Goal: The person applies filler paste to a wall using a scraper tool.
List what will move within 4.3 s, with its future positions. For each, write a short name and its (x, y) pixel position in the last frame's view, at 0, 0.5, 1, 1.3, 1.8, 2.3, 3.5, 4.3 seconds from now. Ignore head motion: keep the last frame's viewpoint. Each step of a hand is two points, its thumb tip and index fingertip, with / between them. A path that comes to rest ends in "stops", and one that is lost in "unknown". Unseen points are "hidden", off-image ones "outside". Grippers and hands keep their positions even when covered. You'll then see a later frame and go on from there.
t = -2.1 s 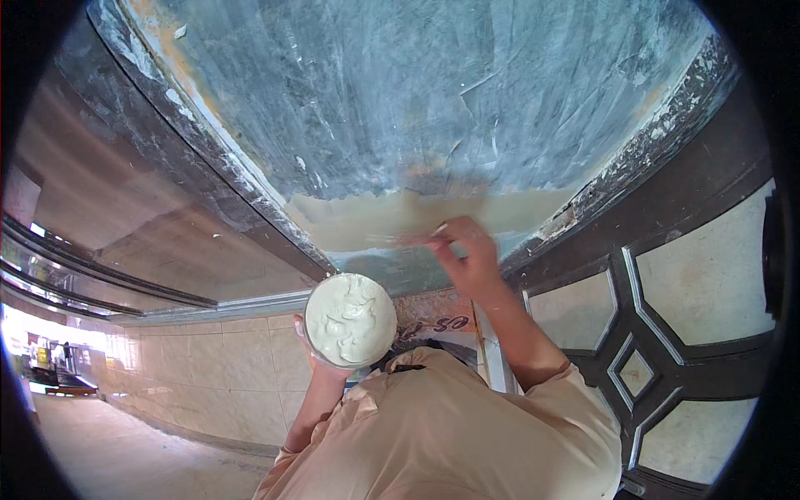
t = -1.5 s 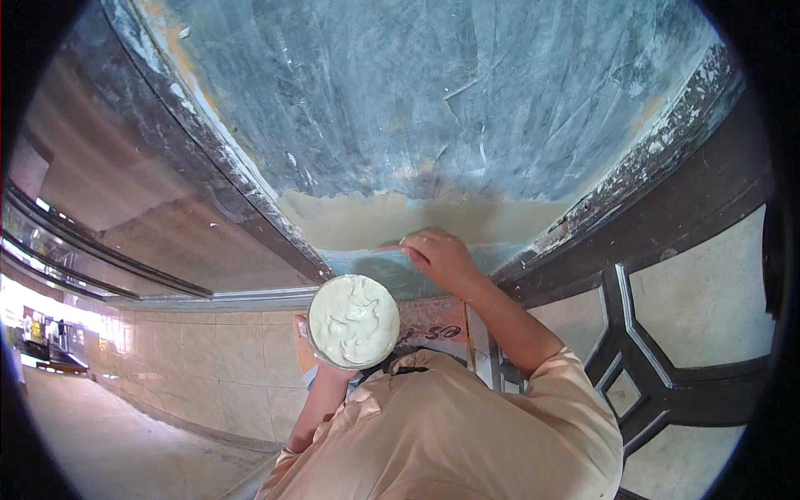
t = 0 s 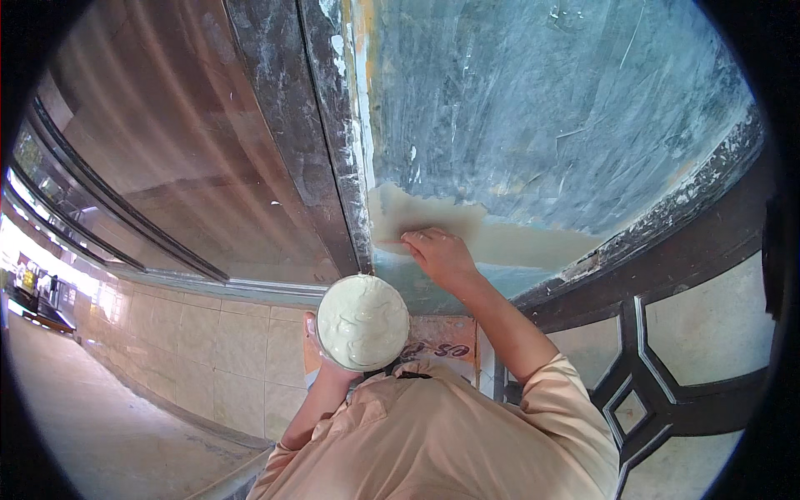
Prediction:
round tub of filler paste: (362, 322) (370, 309) (385, 312) (401, 314) (433, 312) (440, 316) (401, 308) (386, 309)
red plastic scraper: (394, 244) (419, 276) (432, 289) (451, 265) (490, 247) (510, 213) (513, 205) (450, 225)
left hand: (301, 314)/(358, 289) (309, 293)/(370, 274) (319, 293)/(388, 270) (332, 298)/(399, 276) (376, 296)/(428, 278) (382, 305)/(434, 283) (343, 286)/(397, 273) (319, 292)/(383, 273)
right hand: (408, 243)/(410, 233) (440, 266)/(438, 249) (446, 274)/(439, 251) (467, 253)/(463, 234) (512, 246)/(509, 237) (532, 220)/(532, 213) (536, 214)/(536, 206) (486, 222)/(486, 220)

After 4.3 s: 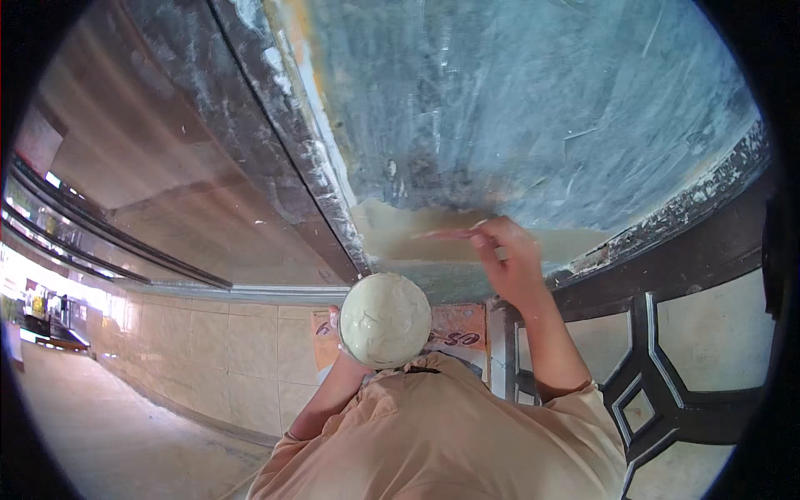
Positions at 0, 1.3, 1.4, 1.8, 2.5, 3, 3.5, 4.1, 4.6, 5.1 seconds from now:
round tub of filler paste: (385, 320) (327, 305) (323, 301) (327, 322) (381, 325) (410, 326) (441, 331) (440, 341) (440, 349) (414, 351)
red plastic scraper: (448, 234) (367, 296) (358, 301) (345, 291) (408, 286) (483, 279) (518, 214) (513, 228) (501, 235) (491, 217)
left hand: (315, 307)/(380, 282) (268, 292)/(319, 267) (267, 289)/(316, 263) (278, 292)/(330, 272) (320, 291)/(373, 279) (343, 306)/(408, 288) (372, 317)/(438, 294) unknown
right hand: (487, 229)/(487, 226) (389, 277)/(384, 265) (372, 288)/(369, 275) (362, 269)/(364, 257) (423, 276)/(418, 260) (505, 277)/(504, 268) (541, 220)/(540, 214) (537, 233)/(536, 225) (523, 236)/(521, 227) (510, 224)/(510, 214)

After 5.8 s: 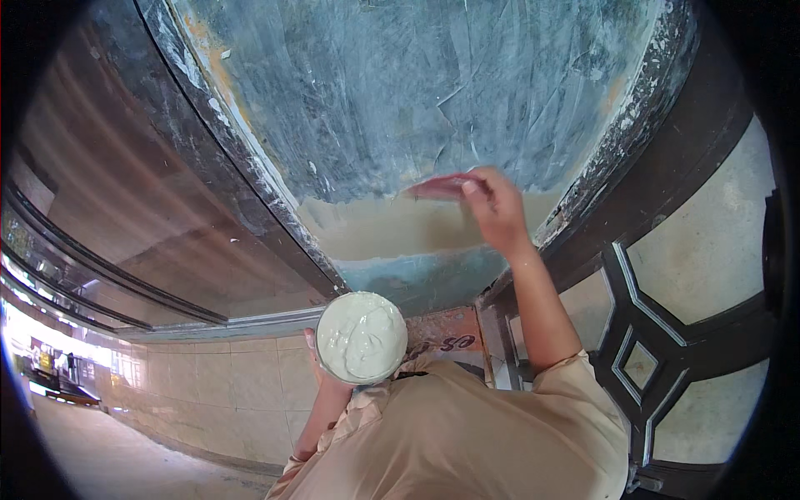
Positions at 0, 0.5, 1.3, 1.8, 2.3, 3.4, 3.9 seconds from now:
round tub of filler paste: (361, 337) (357, 338) (357, 337) hidden hidden hidden (334, 334)
red plastic scraper: (441, 187) (420, 206) (437, 186) (433, 209) (421, 235) (412, 230) (400, 232)
right hand: (468, 184)/(464, 179) (446, 199)/(446, 192) (470, 184)/(466, 180) (453, 205)/(453, 199) (440, 231)/(439, 226) (427, 232)/(430, 228) (419, 232)/(421, 228)

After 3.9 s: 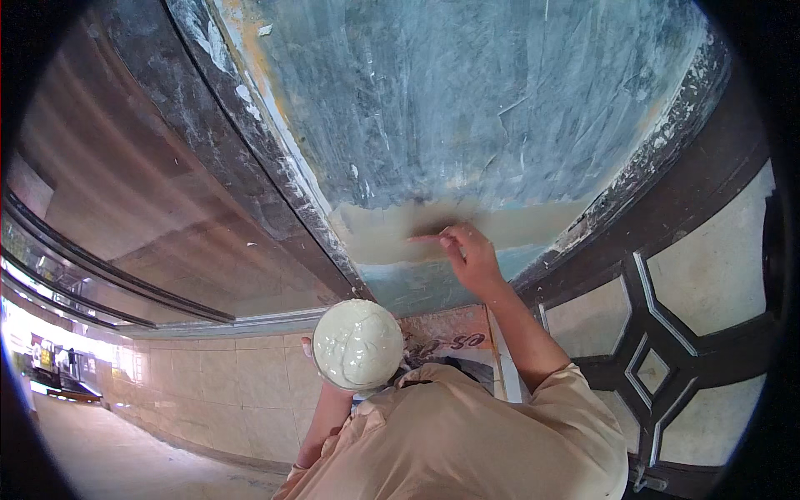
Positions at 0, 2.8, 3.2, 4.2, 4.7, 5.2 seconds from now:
round tub of filler paste: (358, 345) hidden (322, 339) hidden hidden hidden
red plastic scraper: (426, 239) (426, 210) (410, 273) (407, 330) (392, 327) (392, 266)
right hand: (446, 240)/(447, 235) (442, 224)/(442, 221) (425, 270)/(425, 265) (418, 318)/(413, 300) (408, 315)/(406, 308) (401, 269)/(399, 262)

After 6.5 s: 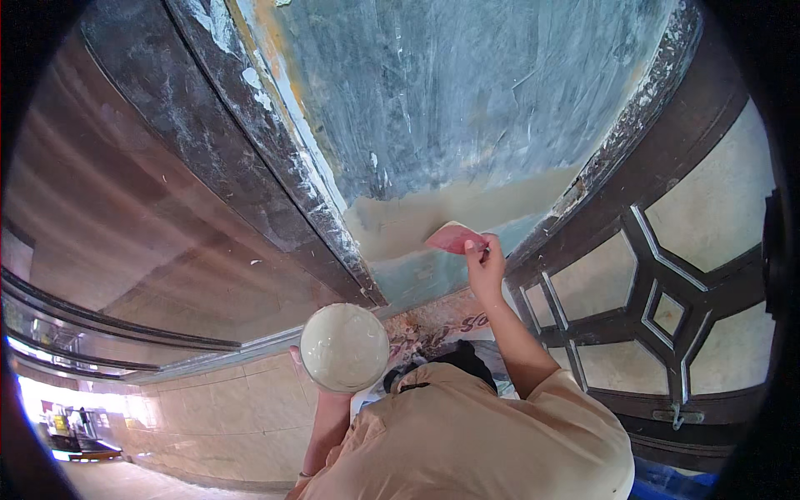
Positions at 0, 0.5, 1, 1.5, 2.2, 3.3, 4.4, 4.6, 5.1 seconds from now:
round tub of filler paste: hidden hidden hidden hidden hidden (439, 312) (477, 291) (476, 308) (473, 293)
red plastic scraper: (455, 239) (440, 254) (431, 253) (432, 245) (452, 252) (517, 217) (533, 263) (512, 267) (521, 248)
right hand: (458, 242)/(466, 240) (449, 253)/(456, 252) (443, 253)/(445, 254) (448, 242)/(448, 247) (466, 247)/(463, 255) (525, 215)/(525, 217) (531, 247)/(524, 234) (512, 242)/(505, 226) (519, 231)/(511, 214)

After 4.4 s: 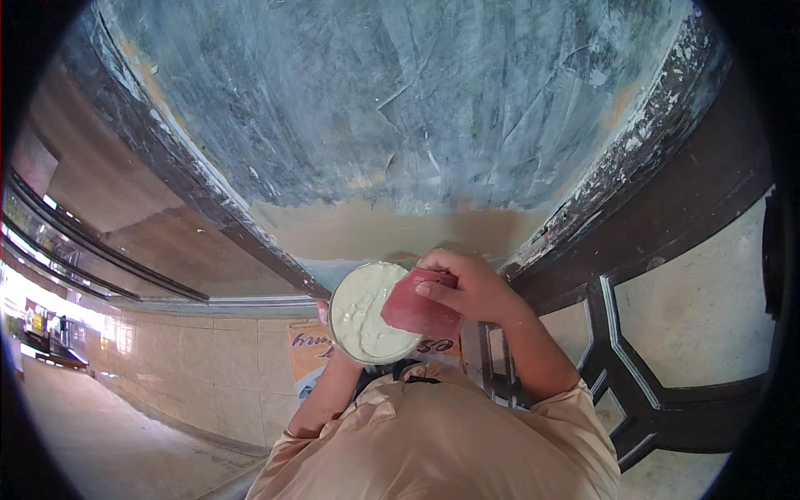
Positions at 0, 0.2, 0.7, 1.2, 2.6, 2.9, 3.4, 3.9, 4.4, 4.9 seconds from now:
round tub of filler paste: (370, 314) (368, 330) (369, 314) (360, 312) (289, 304) (297, 308) (303, 321) (319, 317) (336, 308) (336, 311)
red plastic scraper: (419, 305) (394, 302) (416, 286) (418, 281) (313, 251) (298, 258) (314, 280) (336, 299) (383, 263) (433, 215)
left hand: (302, 303)/(365, 270) (306, 311)/(366, 276) (300, 313)/(358, 274) (292, 315)/(349, 270) (228, 315)/(292, 261) (239, 299)/(304, 265) (267, 285)/(333, 268) (288, 279)/(341, 276) (282, 282)/(340, 268) (284, 287)/(333, 271)
right hand: (420, 287)/(421, 271) (401, 276)/(402, 257) (417, 267)/(418, 246) (427, 276)/(419, 263) (329, 289)/(318, 276) (320, 298)/(304, 296) (337, 313)/(319, 305) (352, 325)/(352, 311) (403, 266)/(409, 253) (445, 217)/(452, 206)

